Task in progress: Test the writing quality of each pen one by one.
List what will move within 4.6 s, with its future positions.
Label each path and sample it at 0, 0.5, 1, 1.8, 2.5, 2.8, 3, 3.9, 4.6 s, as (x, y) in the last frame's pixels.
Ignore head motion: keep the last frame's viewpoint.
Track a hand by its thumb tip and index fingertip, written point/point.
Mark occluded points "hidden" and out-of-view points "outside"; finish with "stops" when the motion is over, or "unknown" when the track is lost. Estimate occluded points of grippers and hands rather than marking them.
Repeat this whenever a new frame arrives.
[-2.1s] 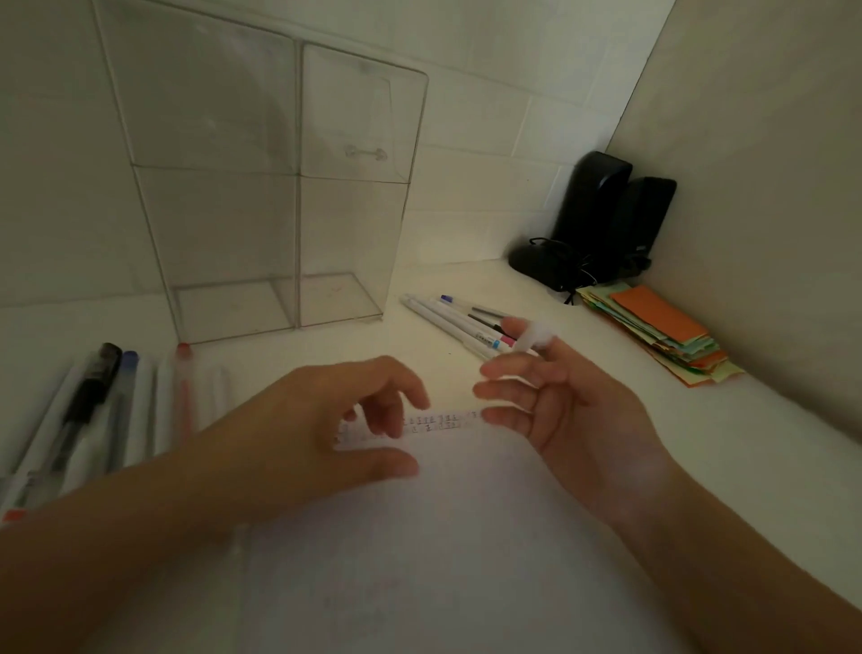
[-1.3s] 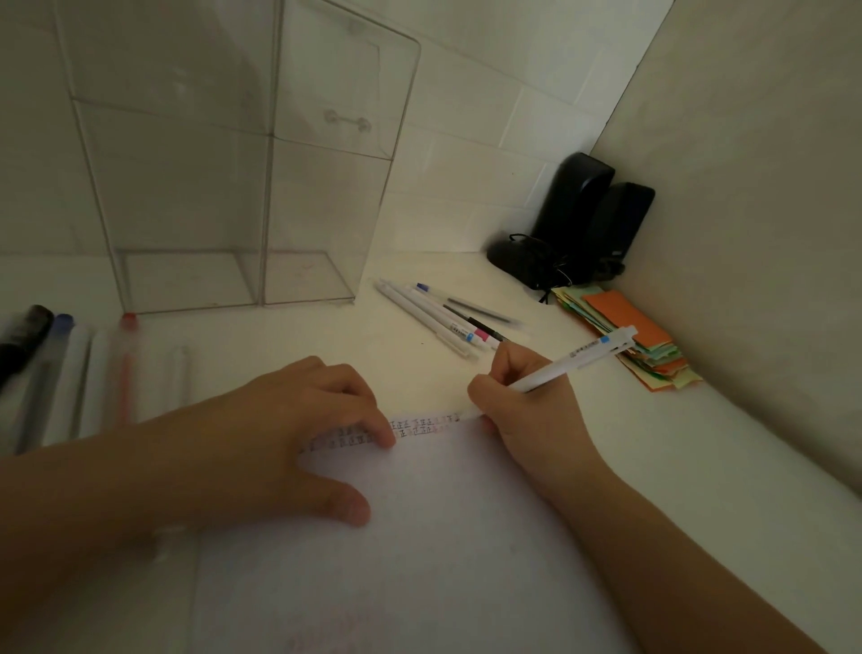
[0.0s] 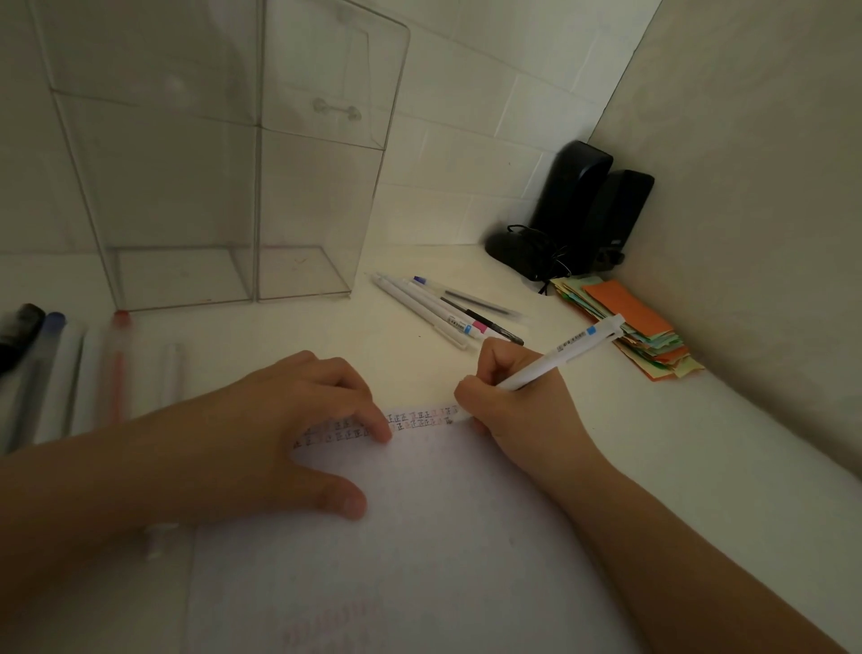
white click pen with blue label: (541, 368) (504, 398) (422, 472) (146, 389) stops
white click pen with blue label: (423, 317) (423, 317) (423, 317) (437, 332) (402, 356) (430, 374) (424, 375) (550, 375) (544, 370)
left hand: (373, 524)/(412, 426) (411, 503)/(434, 411) (423, 564)/(454, 493) (306, 456)/(215, 414) (351, 389)/(365, 395) (385, 427)/(406, 403) (375, 421)/(406, 395) (363, 489)/(381, 434) (362, 505)/(386, 451)
right hand: (458, 387)/(484, 399) (444, 357)/(450, 379) (384, 450)/(410, 422) (470, 367)/(462, 364) (504, 323)/(479, 313) (504, 308)/(427, 340) (502, 313)/(424, 353) (458, 352)/(466, 388) (458, 382)/(484, 398)

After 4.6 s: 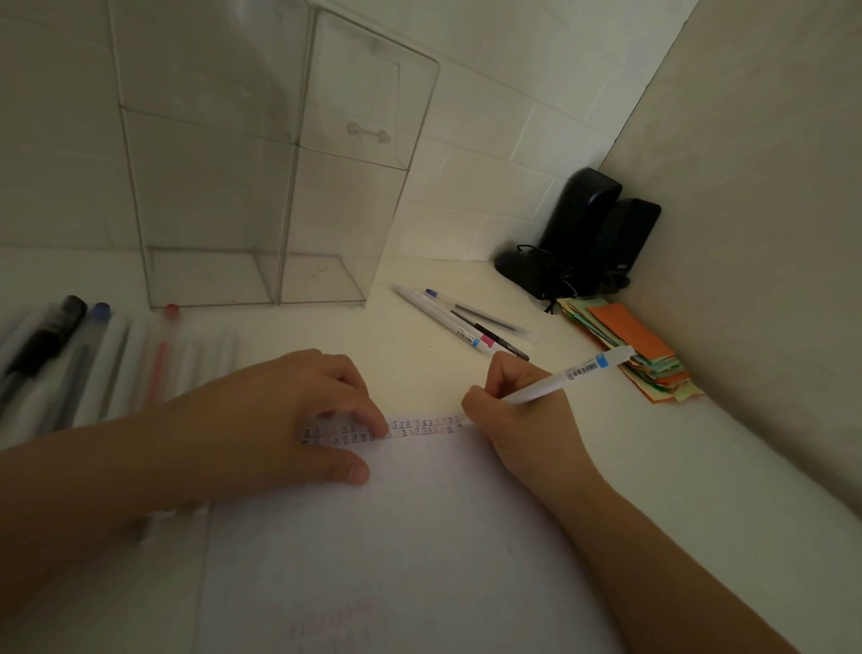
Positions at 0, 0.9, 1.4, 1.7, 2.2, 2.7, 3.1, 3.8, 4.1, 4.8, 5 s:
white click pen with blue label: (550, 384) (557, 386) (458, 453) (441, 471) hidden hidden hidden hidden hidden hidden hidden
white click pen with blue label: (444, 321) (444, 321) (444, 321) (444, 321) (444, 321) (444, 315) (441, 344) (438, 384) (444, 388) (579, 366) (563, 383)
left hand: (375, 500)/(397, 453) (373, 498)/(399, 452) outside/(528, 498) unknown
right hand: (465, 392)/(490, 409) (467, 389)/(491, 405) (422, 395)/(454, 401) (404, 413)/(432, 411) (478, 382)/(479, 339) (453, 332)/(458, 322) (472, 343)/(453, 339) (537, 313)/(501, 355) (525, 330)/(517, 333) (503, 350)/(507, 378) (471, 388)/(492, 400)

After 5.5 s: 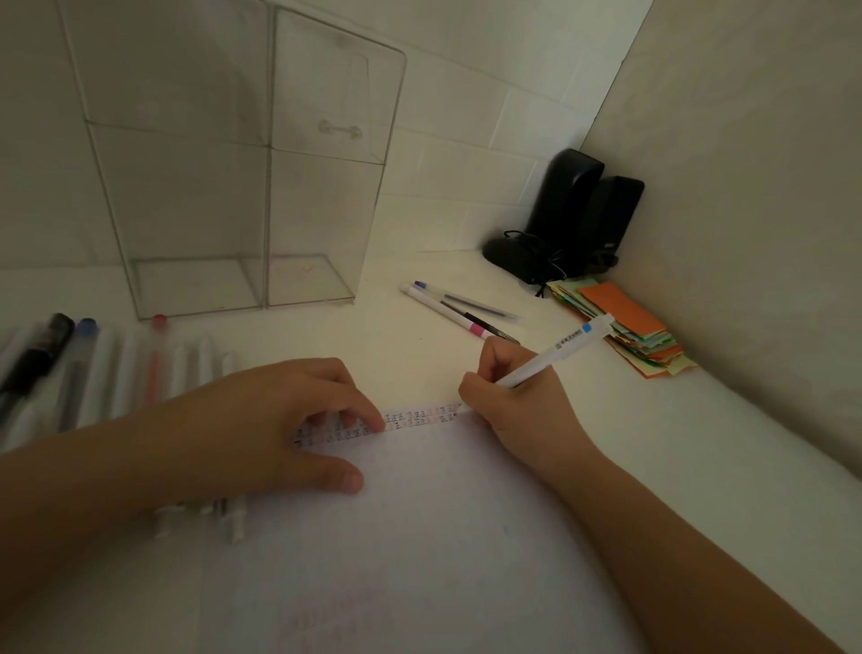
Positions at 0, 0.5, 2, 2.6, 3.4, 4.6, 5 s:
white click pen with blue label: (536, 364) (539, 363) (377, 434) (320, 399) (257, 360) stops
white pen with pink band: (453, 316) (453, 316) (453, 316) (433, 303) (372, 388) (439, 394) (479, 364)
clear gel pen with black grip: (475, 321) (475, 321) (475, 321) (454, 309) (400, 378) (413, 365) (413, 365)
clear pen with blue end: (466, 302) (466, 302) (466, 302) (438, 294) (395, 364) stops
left hand: (367, 492)/(397, 430) (365, 491)/(397, 427) (402, 540)/(403, 469) (349, 474)/(289, 458) (352, 448)/(339, 444) (384, 404)/(387, 407) (398, 426)/(397, 382)
right hand: (466, 383)/(493, 392) (466, 383)/(489, 394) (402, 397)/(377, 336) (436, 312)/(443, 292) (421, 401)/(398, 387) (399, 390)/(413, 393) (460, 346)/(434, 356)

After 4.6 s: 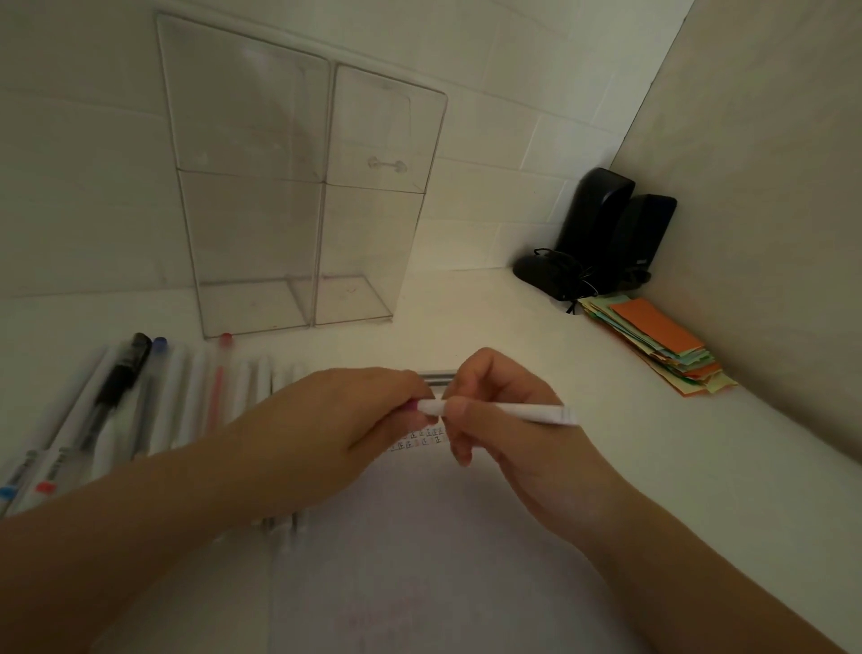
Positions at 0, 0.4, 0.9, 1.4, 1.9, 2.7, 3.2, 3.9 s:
white pen with pink band: (488, 411) (523, 384) (598, 381) (570, 383) (572, 386) (576, 388) (528, 409) (474, 433)
left hand: (432, 420)/(432, 422) (444, 440)/(441, 399) (420, 468)/(422, 445) (422, 475)/(424, 452) (422, 476)/(423, 456) (423, 469)/(424, 450) (399, 419)/(429, 413) (415, 438)/(440, 419)
right hand: (446, 407)/(458, 409) (502, 365)/(476, 374) (515, 385)/(530, 397) (509, 393)/(527, 402) (510, 394)/(530, 402) (515, 397)/(537, 406) (456, 425)/(485, 422) (438, 429)/(430, 427)

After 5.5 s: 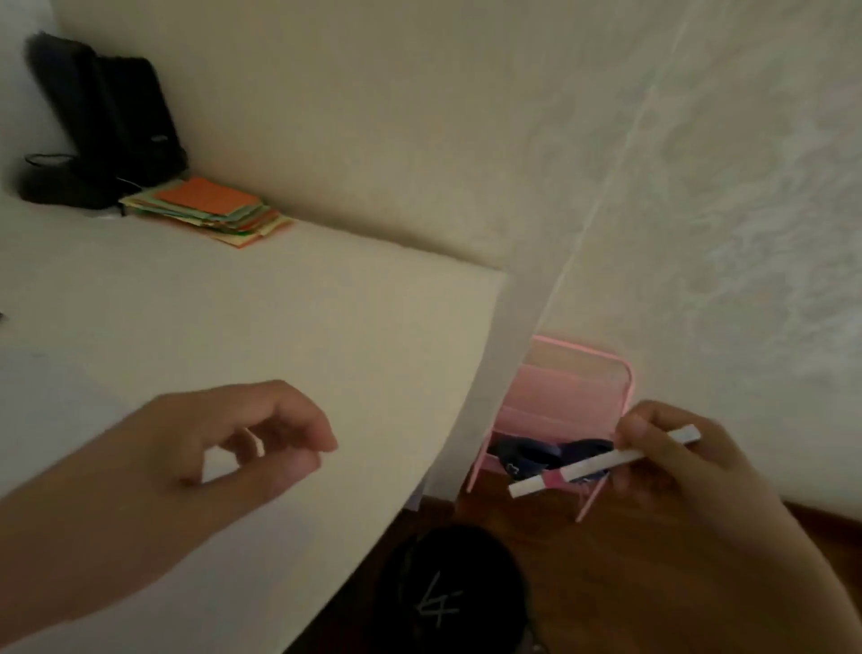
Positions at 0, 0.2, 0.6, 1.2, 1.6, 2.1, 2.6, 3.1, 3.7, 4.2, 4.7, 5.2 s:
white pen with pink band: (603, 461) (625, 550) (548, 590) hidden hidden hidden hidden hidden hidden hidden hidden hidden
clear gel pen with black grip: outside outside outside outside outside outside outside outside (111, 265) (98, 281) (97, 282) (82, 283)
black pen cap: (18, 320) (18, 320) (18, 320) (18, 320) outside outside outside outside outside outside stops
left hand: (323, 480)/(331, 464) (496, 509)/(505, 481) (544, 468)/(559, 458) outside outside outside outside outside outside outside outside outside
right hand: (629, 426)/(612, 462) (592, 531)/(593, 547) (572, 479)/(564, 480) outside outside outside outside outside outside/(1, 325) outside/(11, 336) outside/(34, 335) outside/(16, 342)

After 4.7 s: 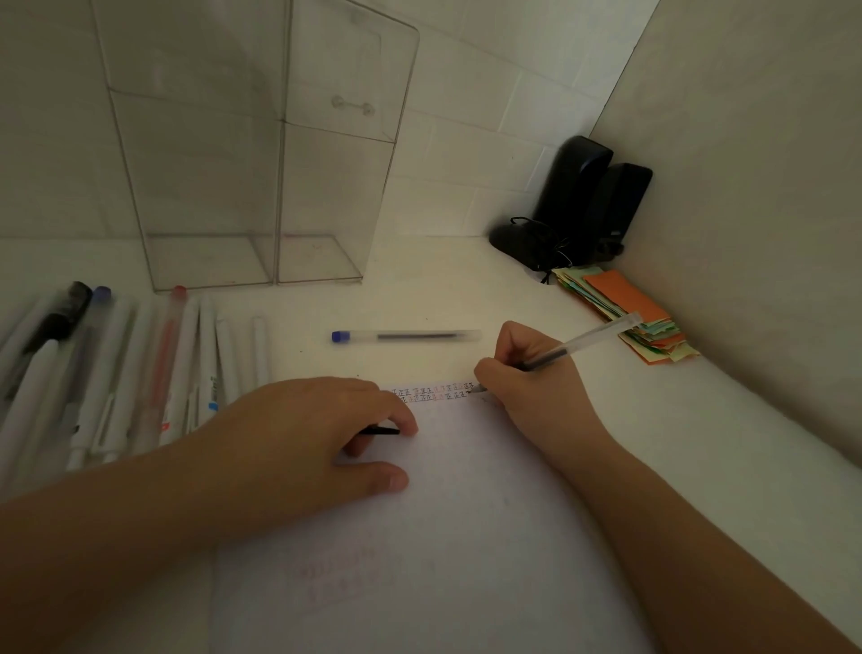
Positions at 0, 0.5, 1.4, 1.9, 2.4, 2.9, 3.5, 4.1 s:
clear gel pen with black grip: (558, 352) (556, 352) (506, 378) (494, 389) (503, 395) (348, 362) (283, 303) (305, 297)
clear pen with blue end: (407, 336) (407, 336) (407, 336) (407, 336) (407, 336) (407, 336) (407, 336) (443, 347)
black pen cap: (381, 430) (381, 431) (370, 401) (376, 411) (389, 395) (295, 307) (282, 303) (298, 306)
left hand: (414, 488)/(430, 420) (427, 467)/(432, 420) (382, 394)/(402, 390) (413, 407)/(416, 394) (410, 381)/(439, 358) (346, 374)/(398, 356) (362, 360)/(381, 323) (455, 342)/(467, 337)
right hand: (481, 365)/(505, 378) (479, 369)/(498, 380) (462, 357)/(445, 388) (442, 359)/(444, 398) (426, 380)/(453, 393) (377, 447)/(345, 382) (472, 353)/(459, 335) (445, 362)/(445, 322)

